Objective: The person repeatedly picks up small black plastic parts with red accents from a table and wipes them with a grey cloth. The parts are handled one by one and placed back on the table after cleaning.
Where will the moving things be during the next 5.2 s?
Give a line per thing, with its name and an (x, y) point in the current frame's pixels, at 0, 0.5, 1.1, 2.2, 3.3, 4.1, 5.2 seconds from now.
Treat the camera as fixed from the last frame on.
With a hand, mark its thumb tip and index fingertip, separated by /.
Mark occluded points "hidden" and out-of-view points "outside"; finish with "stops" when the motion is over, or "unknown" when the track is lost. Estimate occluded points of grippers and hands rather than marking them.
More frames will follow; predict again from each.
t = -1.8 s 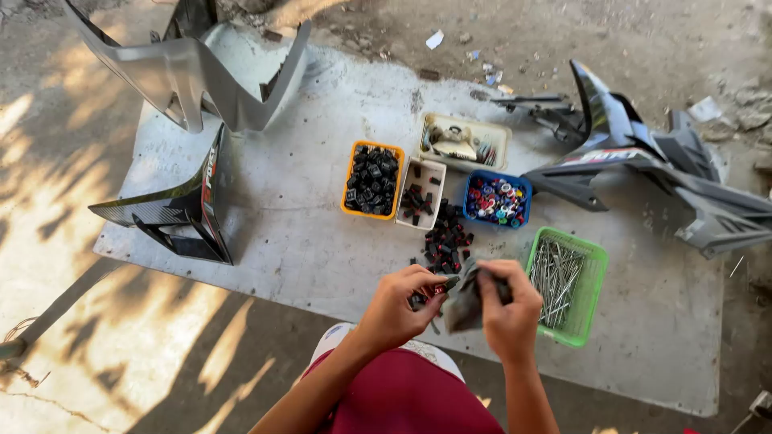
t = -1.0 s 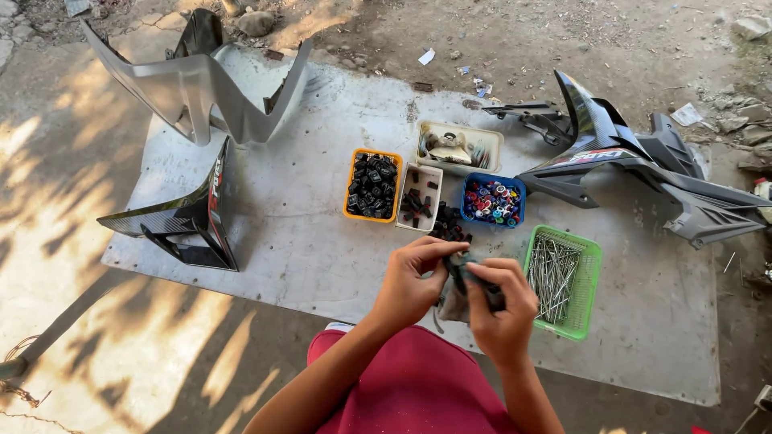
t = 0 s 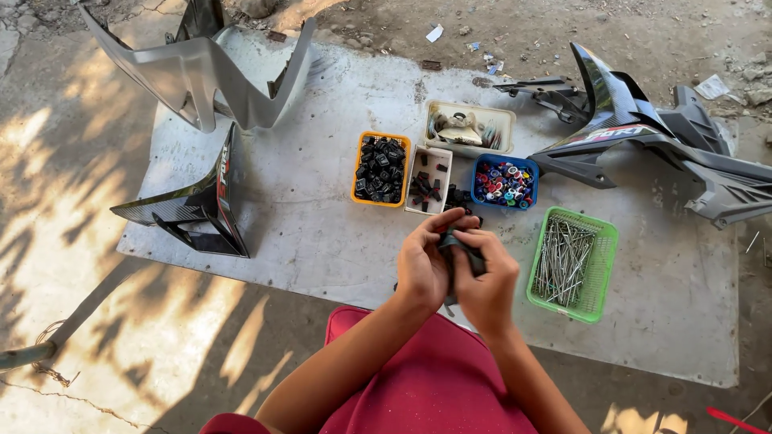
grey cloth: (460, 256) (487, 276) (451, 269) (425, 284) (435, 284) (457, 295) (433, 257)
small black and red plastic part: hidden hidden hidden (410, 243) (435, 267) hidden (426, 233)
left hand: (437, 241)/(458, 209) (451, 235)/(436, 182) (443, 265)/(456, 202) (404, 253)/(411, 247) (432, 274)/(436, 266) (439, 265)/(458, 262) (420, 222)/(436, 214)
right hand: (454, 246)/(452, 237) (492, 247)/(495, 234) (449, 251)/(440, 248) (433, 268)/(435, 265) (444, 282)/(442, 271) (450, 284)/(453, 277) (449, 232)/(448, 228)

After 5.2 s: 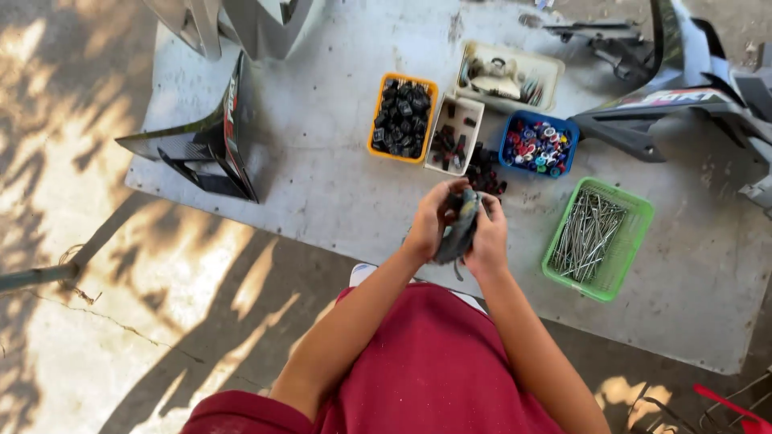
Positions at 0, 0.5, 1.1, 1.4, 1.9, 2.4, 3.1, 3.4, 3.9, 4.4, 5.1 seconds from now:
grey cloth: (460, 229) (471, 246) (438, 263) (408, 256) (360, 264) (308, 298) (359, 287) (413, 235) (505, 230) (488, 196) (483, 218)
small black and red plastic part: (454, 201) hidden hidden hidden hidden hidden hidden (488, 204) (511, 196) (472, 191) (454, 150)
left hand: (448, 188)/(468, 178) (458, 196)/(484, 193) (416, 205)/(461, 211) (390, 213)/(426, 219) (316, 233)/(360, 226) (289, 246)/(319, 221) (407, 205)/(417, 184) (501, 209)/(500, 187) (517, 197)/(508, 195) (483, 196)/(486, 184) (457, 148)/(459, 143)
right hand: (481, 201)/(479, 196) (459, 235)/(453, 236) (433, 237)/(427, 232) (408, 235)/(398, 237) (358, 238)/(344, 234) (335, 258)/(323, 256) (425, 193)/(427, 193) (519, 178)/(501, 187) (522, 201)/(523, 195) (492, 184)/(494, 184) (491, 225)/(501, 215)

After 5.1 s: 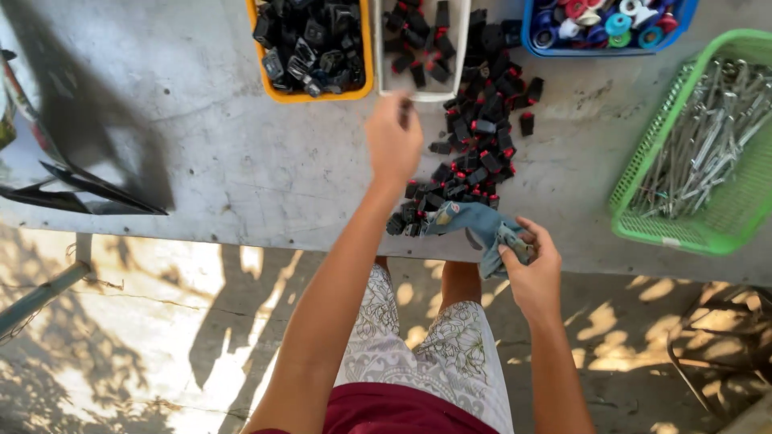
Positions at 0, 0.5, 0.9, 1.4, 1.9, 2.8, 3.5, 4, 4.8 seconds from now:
grey cloth: (485, 231) (486, 238) (469, 372) outside outside hidden hidden hidden hidden
small black and red plastic part: hidden (439, 162) (444, 249) outside hidden hidden hidden outside hidden
left hand: (411, 107)/(412, 96) (446, 171)/(446, 157) (464, 388)/(467, 359) outside unknown
right hand: (502, 247)/(519, 220) (505, 242)/(513, 226) (487, 376)/(491, 365) outside unknown

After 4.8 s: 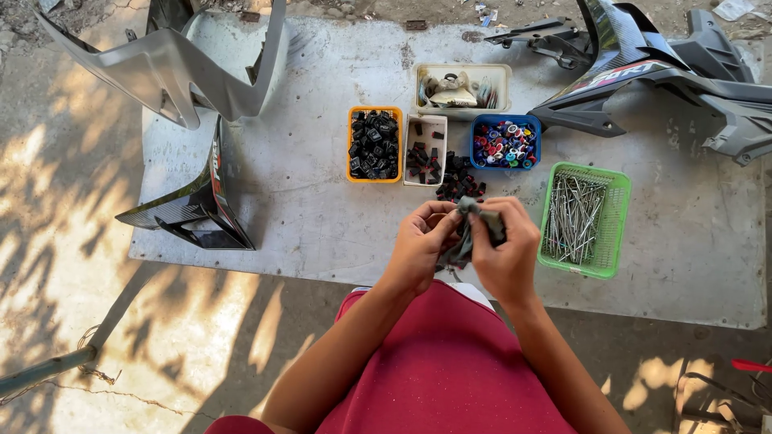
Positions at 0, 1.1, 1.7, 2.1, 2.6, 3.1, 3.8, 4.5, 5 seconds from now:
grey cloth: (468, 231) (455, 238) (475, 235) (545, 222) (490, 219) (450, 225) (470, 251) (446, 233) (449, 234)
small black and red plastic part: hidden hidden (449, 213) (460, 225) (438, 209) (423, 198) (502, 193) (407, 149) hidden
left hand: (459, 213)/(459, 210) (449, 211)/(452, 202) (440, 209)/(450, 199) (453, 221)/(459, 220) (481, 220)/(477, 210) (422, 191)/(424, 198) (482, 200)/(483, 195) (410, 156)/(403, 149) (435, 200)/(433, 189)
right hand: (473, 212)/(473, 211) (455, 224)/(459, 221) (482, 214)/(488, 216) (590, 190)/(603, 189) (491, 205)/(483, 207) (467, 202)/(467, 200) (480, 232)/(486, 233) (454, 214)/(458, 213) (458, 216)/(463, 213)

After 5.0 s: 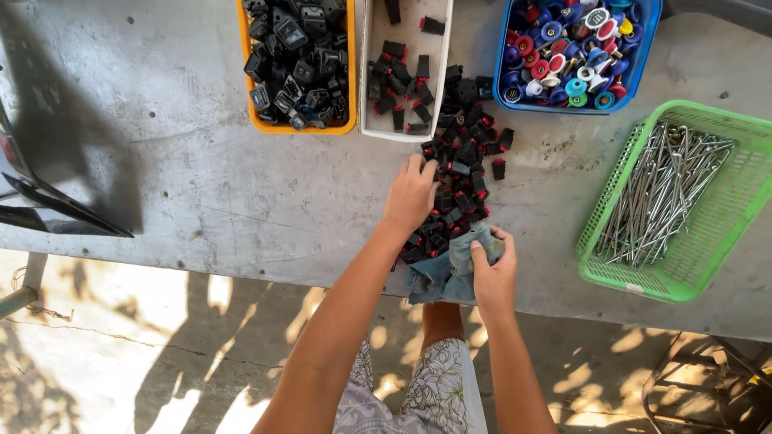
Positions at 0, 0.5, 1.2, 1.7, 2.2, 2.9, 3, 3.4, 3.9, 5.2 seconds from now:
grey cloth: (456, 268) (485, 331) outside outside hidden outside outside outside outside outside
small black and red plastic part: (431, 164) hidden hidden hidden hidden outside outside hidden hidden hidden
left hand: (437, 183)/(433, 165) (463, 360)/(466, 309) outside unknown
right hand: (476, 239)/(485, 225) (488, 333)/(490, 317) outside unknown

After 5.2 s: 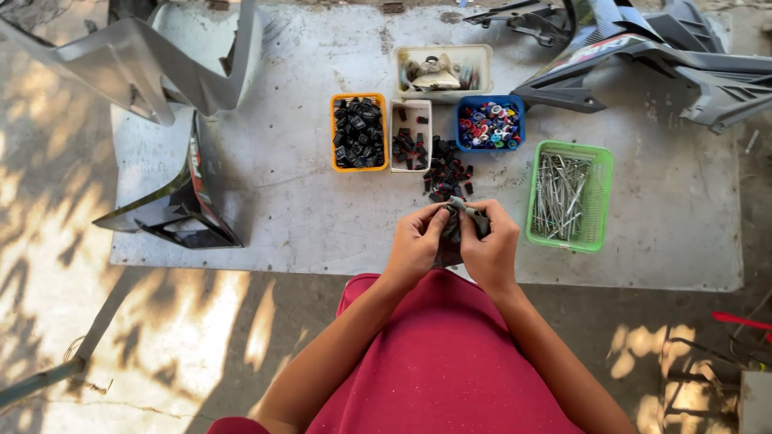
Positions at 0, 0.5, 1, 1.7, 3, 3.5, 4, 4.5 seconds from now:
grey cloth: (457, 229) (433, 223) (434, 235) (438, 242) (444, 214) (443, 209) (440, 208) (456, 207)
small black and red plastic part: hidden hidden hidden (413, 191) hidden hidden (428, 204) (431, 204)
left hand: (447, 211)/(456, 203) (406, 197)/(422, 197) (399, 185)/(406, 188) (420, 189)/(411, 188) (437, 223)/(439, 220) (433, 208)/(440, 204) (428, 197)/(438, 190) (429, 207)/(433, 199)
right hand: (466, 211)/(464, 212) (436, 209)/(438, 207) (438, 224)/(434, 223) (445, 235)/(444, 234) (449, 209)/(445, 204) (456, 206)/(445, 200) (436, 208)/(442, 199) (460, 205)/(463, 197)

